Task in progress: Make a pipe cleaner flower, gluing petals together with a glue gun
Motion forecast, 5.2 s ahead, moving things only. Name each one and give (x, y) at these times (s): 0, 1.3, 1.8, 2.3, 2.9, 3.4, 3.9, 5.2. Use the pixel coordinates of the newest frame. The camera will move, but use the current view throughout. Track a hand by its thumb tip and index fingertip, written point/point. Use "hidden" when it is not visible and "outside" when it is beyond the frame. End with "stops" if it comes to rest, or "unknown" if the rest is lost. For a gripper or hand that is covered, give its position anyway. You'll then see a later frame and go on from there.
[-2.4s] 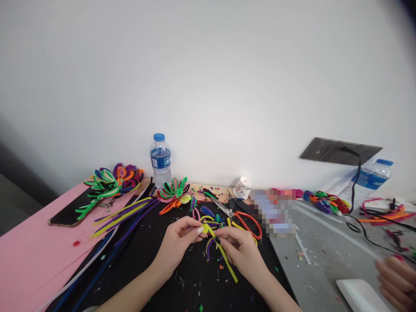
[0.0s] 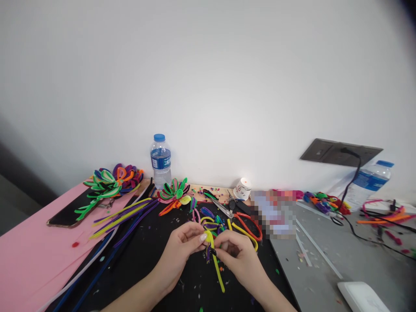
coiled yellow pipe cleaner: (209, 237) (214, 248) (214, 249) (213, 243) stops
left hand: (203, 233)/(202, 231) (210, 243)/(208, 242) (211, 244)/(209, 243) (207, 238)/(206, 237) stops
right hand: (213, 249)/(210, 248) (210, 252)/(215, 242) (210, 252)/(212, 245) (213, 245)/(214, 236) (212, 246)/(209, 236) (208, 242)/(209, 244) stops

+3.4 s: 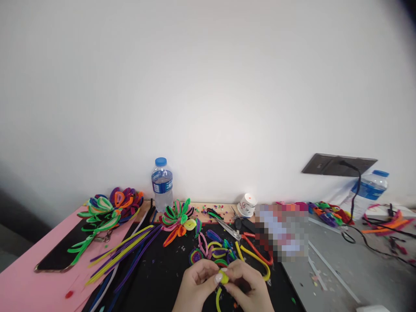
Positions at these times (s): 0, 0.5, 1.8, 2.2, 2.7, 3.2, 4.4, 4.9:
left hand: (219, 272)/(215, 272) (220, 275)/(218, 272) (220, 273)/(216, 272) (220, 274)/(215, 275) (221, 276)/(214, 279) (219, 276)/(211, 278) (215, 268)/(211, 258) (216, 269)/(214, 264)
right hand: (221, 279)/(223, 282) (219, 281)/(222, 285) (219, 279)/(221, 280) (219, 279)/(221, 279) (218, 280)/(221, 281) (218, 280)/(221, 282) (218, 278)/(217, 265) (224, 269)/(220, 261)

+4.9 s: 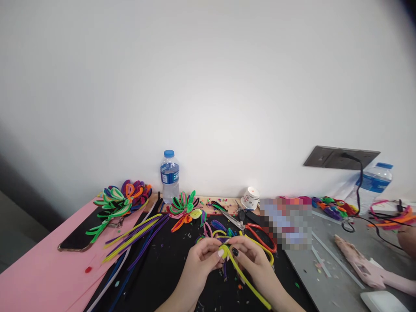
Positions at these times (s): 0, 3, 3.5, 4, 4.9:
coiled yellow pipe cleaner: (225, 252) (217, 239) (218, 239) stops
pink glue gun: (363, 264) (290, 234) (253, 243) stops
left hand: (221, 248)/(219, 245) (211, 241)/(208, 235) (212, 240)/(209, 234) (213, 242)/(211, 235) (213, 244)/(210, 238)
right hand: (229, 248)/(225, 242) (277, 244)/(279, 242) (245, 251)/(240, 242) (241, 253)/(241, 252) (241, 253)/(241, 251)

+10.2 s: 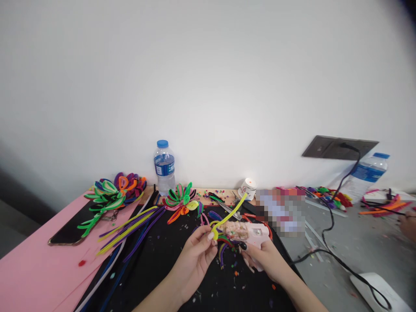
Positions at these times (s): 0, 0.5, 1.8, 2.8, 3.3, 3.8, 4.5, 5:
right hand: (236, 240)/(241, 250) (235, 240)/(239, 250) (240, 235)/(243, 248) (242, 234)/(244, 247) (241, 233)/(245, 247) (240, 235)/(245, 250) (238, 238)/(243, 253) (236, 238)/(237, 246)

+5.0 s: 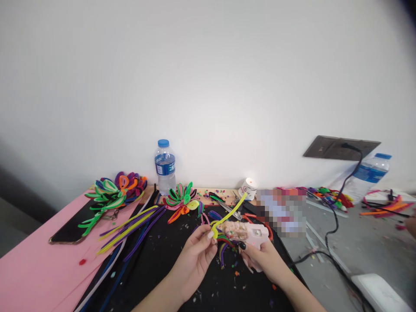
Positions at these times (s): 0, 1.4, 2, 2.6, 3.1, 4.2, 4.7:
pink glue gun: (246, 232) (246, 234) (245, 234) (245, 233) (243, 235) (308, 209) (309, 213)
right hand: (236, 239)/(237, 246) (236, 241)/(242, 254) (236, 242)/(241, 252) (235, 243)/(242, 252) (234, 246)/(242, 256) (304, 216)/(303, 219) (310, 218)/(311, 220)

